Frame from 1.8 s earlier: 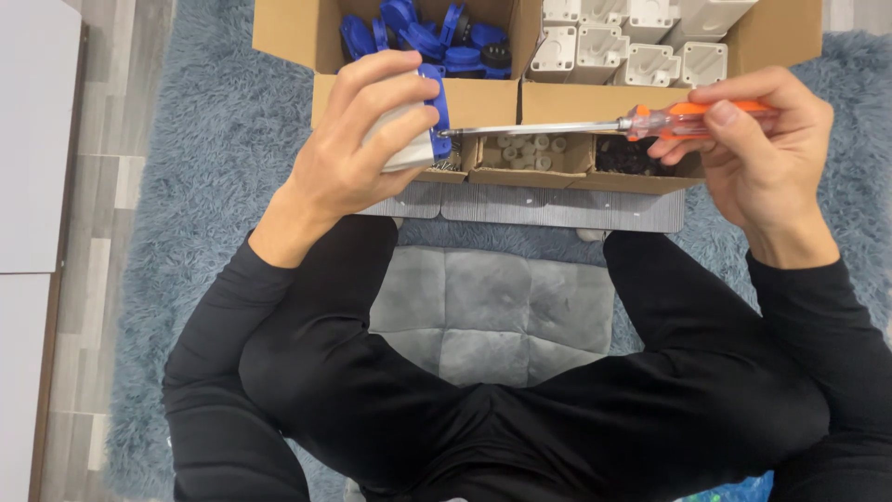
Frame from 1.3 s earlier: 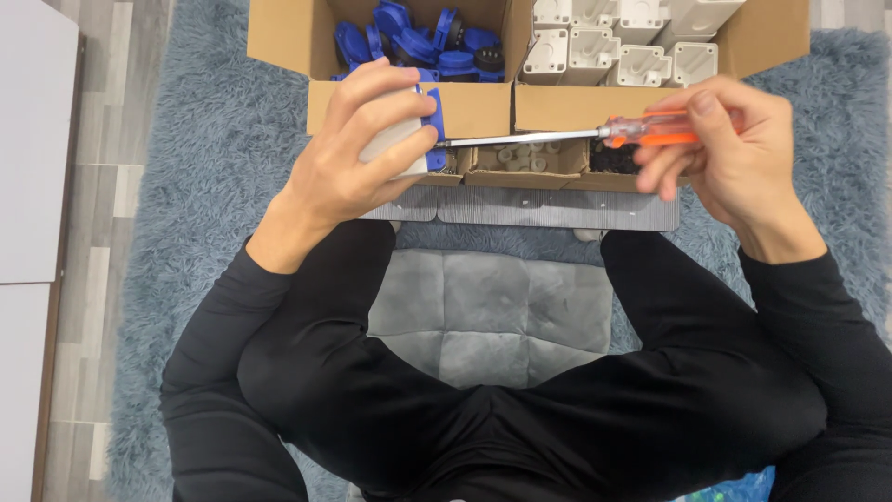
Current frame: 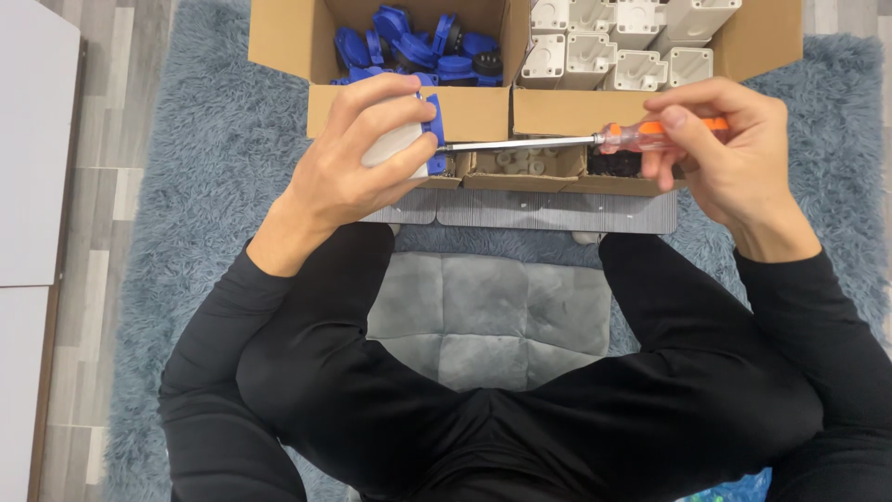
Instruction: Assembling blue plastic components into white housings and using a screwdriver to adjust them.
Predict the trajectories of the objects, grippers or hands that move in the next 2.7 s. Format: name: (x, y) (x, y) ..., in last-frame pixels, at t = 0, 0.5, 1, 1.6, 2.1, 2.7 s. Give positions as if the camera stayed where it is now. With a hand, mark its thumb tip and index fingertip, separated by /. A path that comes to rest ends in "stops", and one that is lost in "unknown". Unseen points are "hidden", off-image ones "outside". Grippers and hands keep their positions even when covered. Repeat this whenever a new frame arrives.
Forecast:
right hand: (662, 111)/(650, 110) (663, 111)/(648, 112) (668, 107)/(644, 111) (668, 111)/(652, 111) (669, 107)/(648, 106) (660, 132)/(664, 110)

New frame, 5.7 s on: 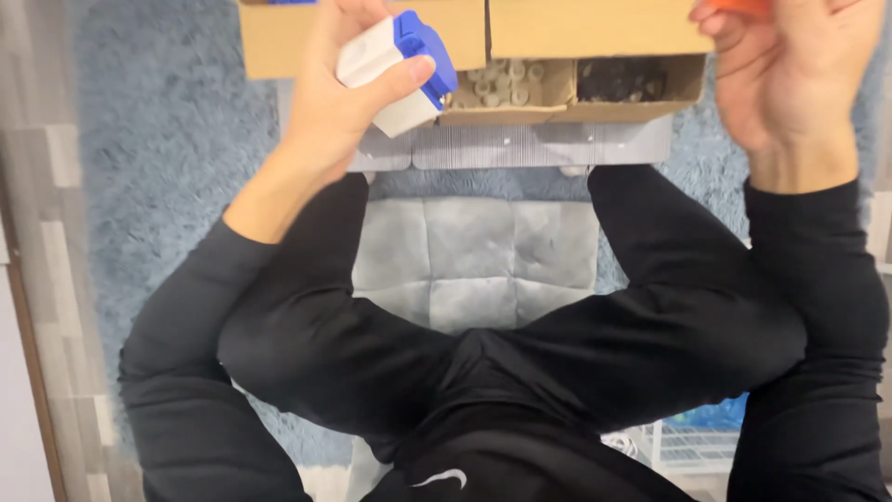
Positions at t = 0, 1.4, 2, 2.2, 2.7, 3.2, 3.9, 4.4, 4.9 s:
orange-handled screwdriver: (739, 7) outside (629, 26) (621, 38) (613, 31) (602, 40) (572, 53) (565, 55) (572, 49)
white plastic housing: (381, 75) (374, 39) (370, 34) (364, 32) (372, 29) (372, 24) (369, 30) stops
blue socket insert with black back: (426, 56) (428, 32) (423, 12) (414, 5) (418, 4) (421, 10) (413, 19) stops
left hand: (426, 70)/(389, 28) (424, 74)/outside (420, 51)/(408, 16) (411, 42)/(401, 11) (419, 47)/(411, 14) (421, 51)/(423, 28) (397, 67)/(406, 37) (391, 61)/(399, 36) (399, 59)/(403, 38)
right hand: outside (753, 7)/outside (740, 9)/outside (733, 17)/(721, 4) (719, 15)/(706, 3) (702, 23)/(684, 13) (647, 31)/(620, 34) (627, 38)/(608, 39) (635, 36)/(615, 40)

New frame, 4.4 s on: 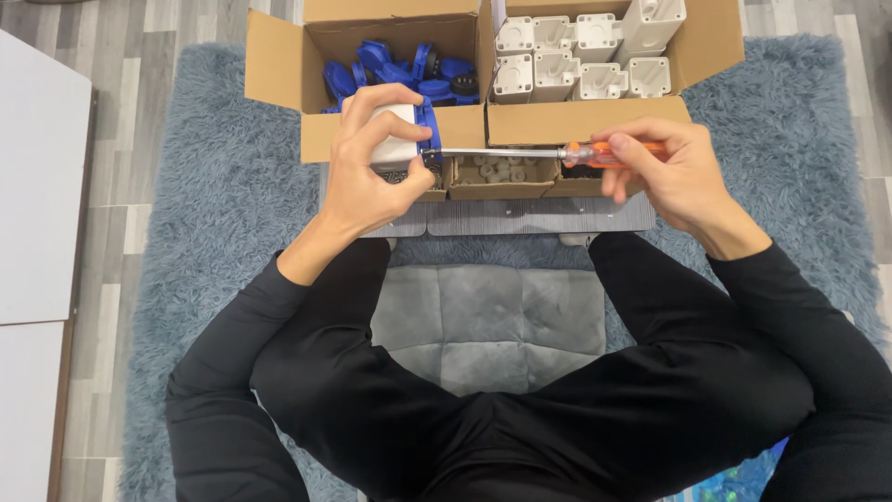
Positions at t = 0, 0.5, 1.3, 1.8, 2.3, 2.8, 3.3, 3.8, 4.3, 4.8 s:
orange-handled screwdriver: (560, 153) (566, 149) (575, 142) (580, 138) (585, 135) (586, 134) (583, 131) (590, 118) (579, 138) (570, 148)
white plastic housing: (394, 137) (396, 138) (375, 133) (366, 134) (368, 142) (369, 137) (370, 136) (386, 137) stops
blue socket insert with black back: (431, 130) (432, 129) (413, 121) (401, 125) (390, 144) (388, 138) (402, 125) (415, 117) (426, 127) (423, 131)
left hand: (415, 160)/(422, 143) (422, 158)/(425, 144) (426, 142)/(414, 119) (413, 145)/(408, 133) (398, 165)/(399, 149) (377, 155)/(398, 137) (418, 162)/(381, 106) (405, 128)/(399, 90) (423, 152)/(422, 114) (423, 160)/(419, 117)
right hand: (610, 141)/(595, 141) (617, 139)/(602, 142) (633, 129)/(615, 132) (638, 126)/(617, 128) (644, 117)/(623, 125) (646, 115)/(626, 125) (655, 115)/(622, 122) (644, 128)/(633, 111) (639, 143)/(631, 125) (632, 151)/(625, 135)

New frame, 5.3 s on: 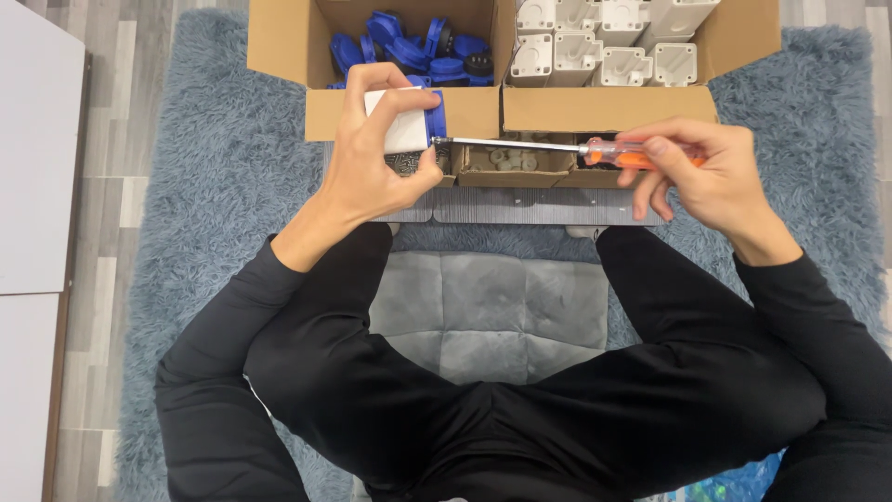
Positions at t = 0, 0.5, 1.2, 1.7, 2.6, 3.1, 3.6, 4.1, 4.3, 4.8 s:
orange-handled screwdriver: (578, 149) (579, 146) (577, 139) (568, 135) (594, 154) (497, 141) (511, 149) (526, 133) (548, 138) (572, 153)
white plastic housing: (399, 123) (409, 129) (397, 126) (386, 122) (378, 125) (377, 134) (336, 115) (409, 169) (447, 213) (448, 228)
blue socket insert with black back: (435, 117) (442, 125) (429, 113) (420, 105) (409, 117) (407, 126) (366, 101) (444, 174) (474, 217) (476, 219)
left hand: (426, 151)/(433, 101) (432, 159)/(443, 112) (427, 146)/(426, 101) (424, 135)/(414, 96) (408, 138)/(401, 101) (406, 148)/(403, 116) (384, 125)/(348, 83) (449, 211)/(432, 158) (468, 253)/(484, 192) (463, 235)/(476, 209)
right hand: (644, 143)/(621, 142) (636, 150)/(623, 128) (628, 154)/(626, 137) (618, 156)/(621, 134) (580, 106)/(560, 72) (449, 148)/(422, 138) (444, 161)/(443, 143) (486, 142)/(501, 123) (505, 149)/(517, 136) (527, 165)/(537, 152)

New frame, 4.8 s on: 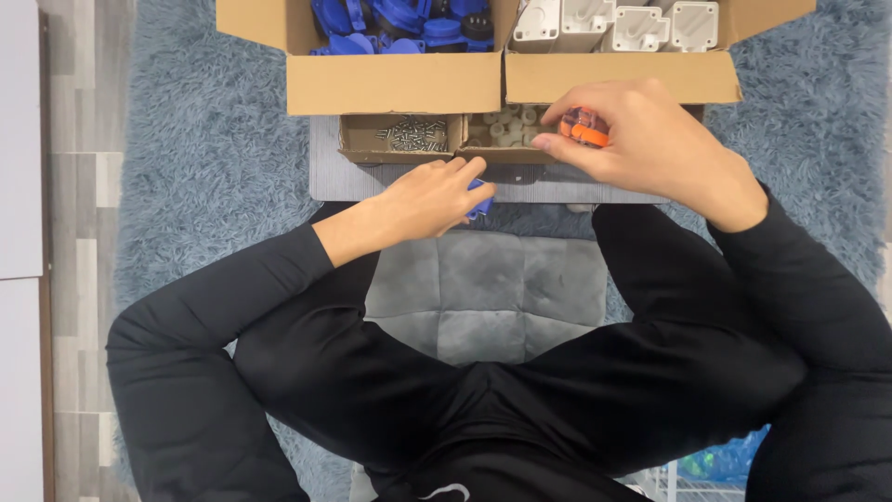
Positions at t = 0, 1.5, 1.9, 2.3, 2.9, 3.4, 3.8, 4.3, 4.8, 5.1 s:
orange-handled screwdriver: (588, 131) (589, 160) (603, 132) (712, 129) (694, 158) (805, 77) (567, 116) (572, 108) (612, 105) (592, 116)
white plastic housing: (449, 209) (462, 184) stops
blue socket insert with black back: (478, 199) (525, 157) (529, 118) (464, 75) (486, 82) (431, 85) (452, 122) (459, 95) (418, 66) (421, 78)
left hand: (465, 216)/(479, 189) (526, 164)/(538, 102) (523, 129)/(522, 85) (441, 49)/(465, 43) (475, 96)/(489, 33) (465, 101)/(430, 49) (469, 81)/(498, 59) (456, 66)/(495, 49) (457, 86)/(400, 35) (456, 92)/(448, 49)
right hand: (538, 145)/(549, 130) (550, 137)/(533, 125) (602, 121)/(572, 104) (663, 112)/(658, 101) (783, 94)/(688, 112) (805, 87)/(808, 52) (598, 144)/(583, 135) (600, 141)/(591, 131) (635, 132)/(642, 111) (615, 141)/(627, 123)

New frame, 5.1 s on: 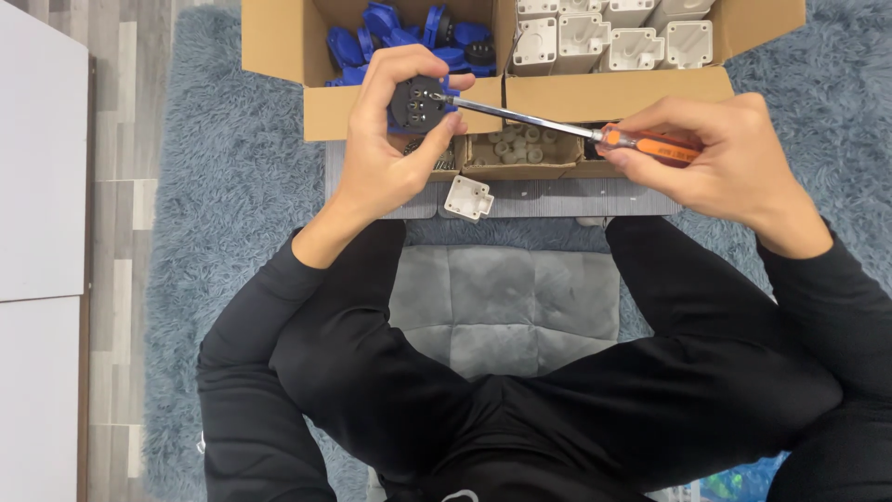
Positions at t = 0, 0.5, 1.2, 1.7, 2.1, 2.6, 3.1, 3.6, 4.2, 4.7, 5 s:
orange-handled screwdriver: (585, 132) (579, 134) (562, 147) (544, 154) (554, 148) (552, 142) (548, 155) (538, 162) (529, 150) (528, 155) (529, 158)
blue socket insert with black back: (421, 105) (420, 112) (412, 120) (399, 121) (393, 106) (400, 109) (399, 114) (393, 109) (384, 103) (384, 106) (385, 110)
left hand: (454, 116)/(443, 79) (449, 115)/(441, 92) (425, 97)/(429, 103) (406, 89)/(417, 104) (410, 81)/(408, 87) (412, 80)/(415, 91) (407, 80)/(415, 97) (398, 73)/(410, 93) (386, 68)/(399, 90) stops
right hand: (609, 156)/(619, 138) (606, 154)/(615, 138) (583, 166)/(583, 150) (572, 168)/(562, 161) (579, 170)/(572, 150) (577, 161)/(580, 137) (573, 171)/(563, 158) (561, 171)/(558, 188) (553, 169)/(543, 172) (553, 174)/(542, 165) (554, 177)/(544, 175)

